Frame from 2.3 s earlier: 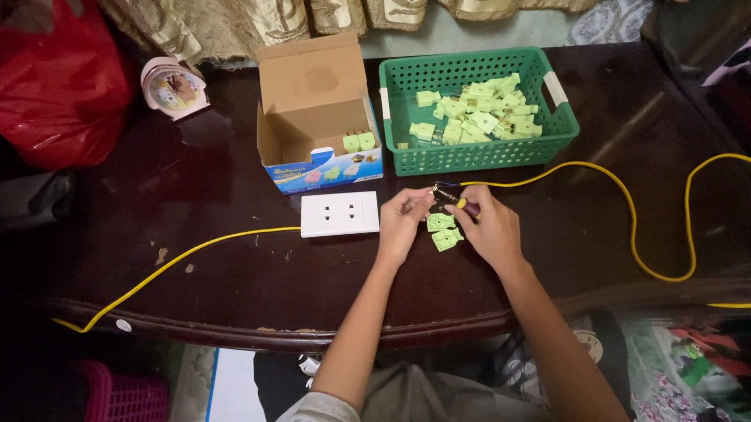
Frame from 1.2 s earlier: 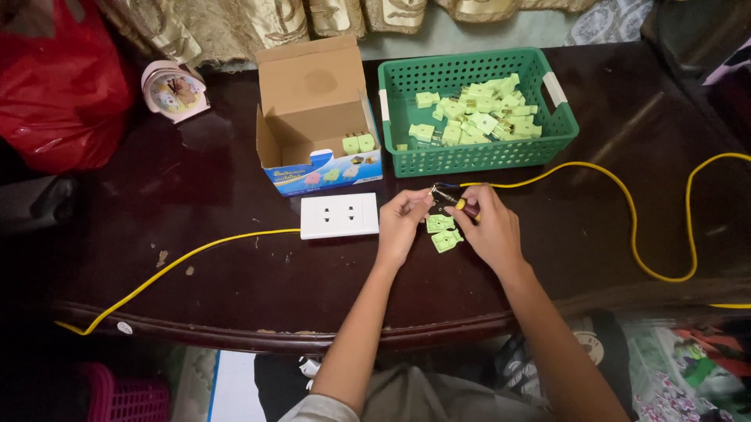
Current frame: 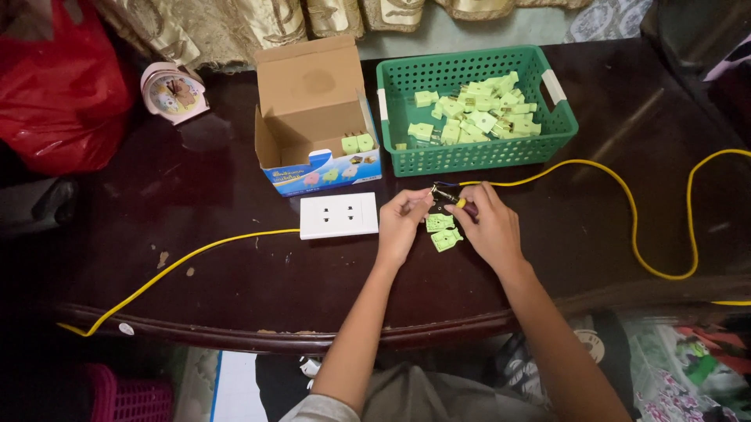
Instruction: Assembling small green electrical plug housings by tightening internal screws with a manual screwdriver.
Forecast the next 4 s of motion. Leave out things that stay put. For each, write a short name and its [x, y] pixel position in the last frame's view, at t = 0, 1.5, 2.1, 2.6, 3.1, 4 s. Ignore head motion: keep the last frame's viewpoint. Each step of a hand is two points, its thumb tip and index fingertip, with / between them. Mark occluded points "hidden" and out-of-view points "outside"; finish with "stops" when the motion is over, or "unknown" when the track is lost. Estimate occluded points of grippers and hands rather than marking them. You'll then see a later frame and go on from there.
red and yellow screwdriver: [464, 205] [463, 201] [471, 198] [477, 203] stops
right hand: [449, 208]/[463, 198] [448, 205]/[459, 197] [461, 201]/[470, 193] [465, 195]/[475, 187] [575, 304]/[582, 301] [662, 323]/[679, 325]

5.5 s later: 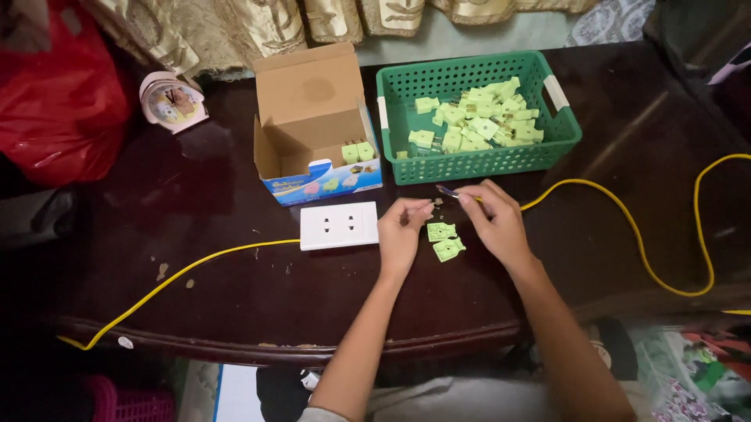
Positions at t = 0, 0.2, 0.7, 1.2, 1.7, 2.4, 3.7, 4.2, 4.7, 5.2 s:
red and yellow screwdriver: [481, 207] [480, 205] [495, 182] [502, 203] stops
yellow electrical cable: [575, 181] [577, 182] [591, 185] [582, 191] [585, 187] [584, 187] [581, 188] [578, 188] [579, 186] [585, 189]
small brass plug prong: [435, 202] [436, 201] [434, 204] [435, 210] [437, 208] [426, 212] [433, 213] [432, 213] [432, 219] [430, 231]
left hand: [432, 206]/[430, 201] [431, 207]/[428, 202] [430, 207]/[427, 205] [433, 211]/[431, 207] [430, 210]/[429, 209] [413, 211]/[412, 212] [429, 212]/[428, 197] [428, 211]/[428, 199] [421, 215]/[428, 208] [412, 230]/[426, 231]
right hand: [461, 197]/[456, 194] [456, 204]/[458, 207] [467, 198]/[476, 200] [451, 213]/[454, 213] [456, 212]/[458, 210] [455, 215]/[457, 213] [450, 222]/[446, 221] [448, 224]/[446, 222] [450, 229]/[446, 220] [451, 234]/[450, 233]

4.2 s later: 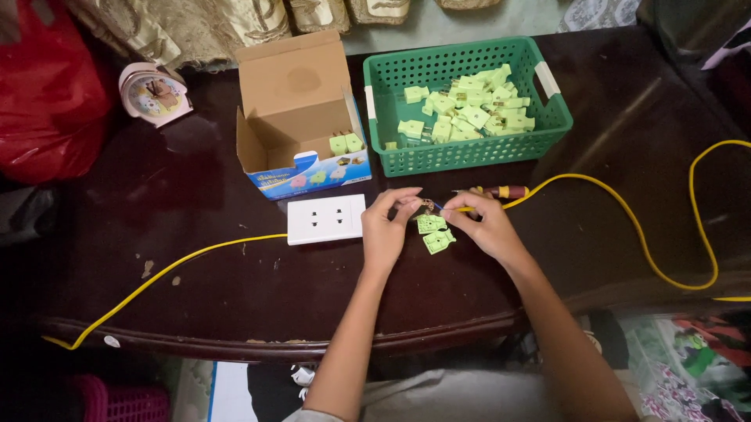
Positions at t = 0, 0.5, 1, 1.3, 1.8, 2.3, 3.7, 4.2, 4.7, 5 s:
green plug housing half: [439, 240] [439, 240] [439, 240] [439, 240] [439, 240] [439, 240] [429, 211] [432, 215] stops
small brass plug prong: [425, 204] [425, 210] [423, 222] [424, 223] [424, 219] [422, 220] hidden hidden hidden hidden
left hand: [421, 202]/[421, 190] [414, 206]/[421, 199] [405, 222]/[420, 223] [406, 222]/[420, 226] [411, 222]/[421, 222] [407, 228]/[416, 233] [432, 224]/[425, 204] [435, 227]/[428, 210] stops

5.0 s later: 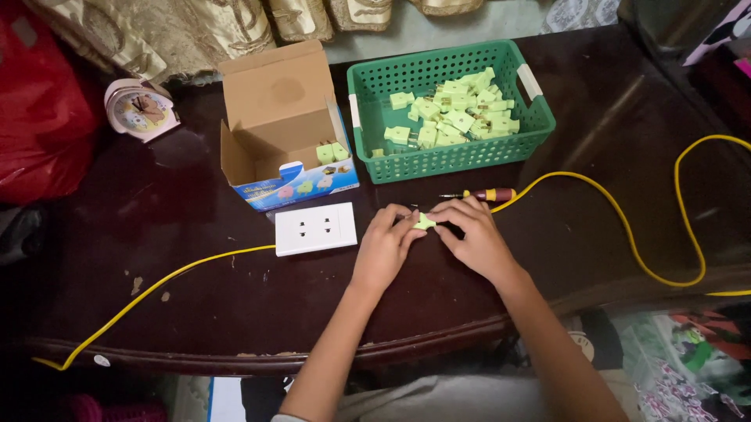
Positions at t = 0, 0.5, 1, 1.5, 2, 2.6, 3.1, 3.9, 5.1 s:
yellow electrical cable: [563, 173] [563, 173] [562, 175] [562, 175] [565, 176] [571, 173] [568, 177] [567, 178] [543, 196]
green plug housing half: [424, 224] [425, 223] [424, 225] [421, 226] [421, 218] [437, 198] [431, 201] [436, 187] [391, 191]
green plug housing half: [425, 220] [425, 220] [424, 220] [422, 223] [420, 219] [436, 201] [430, 204] [435, 189] [390, 194]
left hand: [426, 232]/[419, 214] [417, 229]/[416, 219] [409, 226]/[416, 215] [422, 229]/[417, 222] [422, 231]/[411, 208] [424, 209]/[415, 212] [435, 207]/[423, 194] [451, 219]/[441, 189] [391, 197]/[393, 192]
right hand: [436, 228]/[428, 221] [440, 228]/[427, 220] [433, 226]/[425, 216] [429, 229]/[424, 222] [429, 223]/[427, 215] [445, 204]/[446, 197] [442, 205]/[438, 195] [444, 197]/[443, 182] [418, 207]/[423, 202]

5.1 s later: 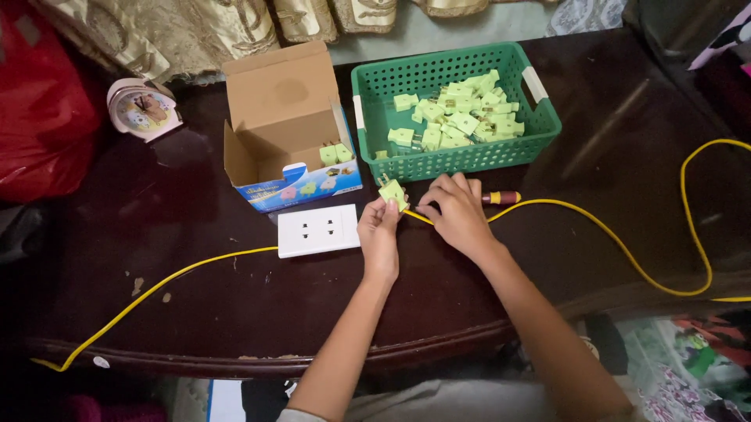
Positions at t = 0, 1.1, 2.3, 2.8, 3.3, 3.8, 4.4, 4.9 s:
red and yellow screwdriver: [488, 198] [488, 198] [478, 199] [447, 203] [439, 203] [441, 205] [444, 209] [442, 213]
green plug housing half: [393, 195] [410, 196] [412, 199] [404, 191] [405, 192] stops
green plug housing half: [392, 197] [407, 197] [410, 200] [401, 192] stops
left hand: [393, 200]/[395, 195] [409, 201]/[410, 197] [409, 202]/[416, 198] [399, 199]/[403, 196] [403, 200]/[404, 195] [405, 202]/[404, 200] stops
right hand: [420, 210]/[424, 206] [421, 201]/[424, 198] [458, 197]/[455, 189] [448, 207]/[444, 199] [442, 204]/[441, 201] [434, 209]/[437, 201] [432, 213]/[438, 203] [433, 218]/[438, 202]

